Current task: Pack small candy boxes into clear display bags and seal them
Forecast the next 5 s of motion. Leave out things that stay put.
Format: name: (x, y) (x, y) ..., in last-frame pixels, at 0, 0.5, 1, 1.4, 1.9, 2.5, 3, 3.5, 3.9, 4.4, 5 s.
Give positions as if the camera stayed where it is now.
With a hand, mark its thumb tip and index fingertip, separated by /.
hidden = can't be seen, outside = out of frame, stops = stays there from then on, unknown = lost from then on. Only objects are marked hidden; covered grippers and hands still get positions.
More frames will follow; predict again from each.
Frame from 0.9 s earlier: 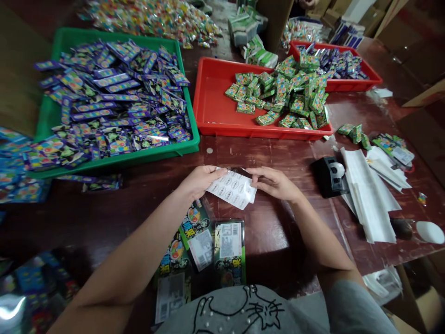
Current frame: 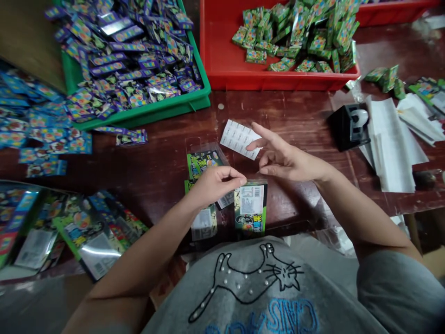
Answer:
clear display bag with green and black candy card: (250, 209) (256, 220) (253, 222) (256, 223) (246, 232) (228, 188) (254, 229) (254, 227) (256, 231) stops
left hand: (246, 181)/(245, 182) (252, 194)/(254, 194) (248, 193)/(249, 194) (249, 194)/(250, 193) (249, 197)/(254, 195) (201, 189)/(186, 164) (242, 199)/(229, 185) (239, 197)/(235, 187) (246, 194)/(243, 194) (252, 204)/(251, 202) (251, 202)/(252, 198)
right hand: (264, 175)/(252, 124) (272, 189)/(262, 128) (266, 197)/(264, 164) (265, 192)/(247, 142) (259, 201)/(246, 179) (278, 195)/(305, 164) (262, 194)/(297, 166) (261, 197)/(293, 165) (260, 194)/(288, 150) (277, 199)/(271, 158) (256, 201)/(258, 196)

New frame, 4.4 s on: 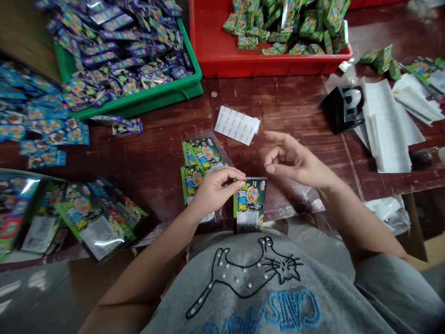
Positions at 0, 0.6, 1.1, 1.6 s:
clear display bag with green and black candy card: (250, 204) (250, 204) (203, 218) (79, 240)
left hand: (245, 183)/(244, 182) (244, 182)/(245, 179) (174, 211)/(173, 196) (73, 268)/(96, 251)
right hand: (266, 172)/(261, 136) (249, 181)/(252, 177) (194, 196)/(195, 187) (65, 220)/(66, 205)

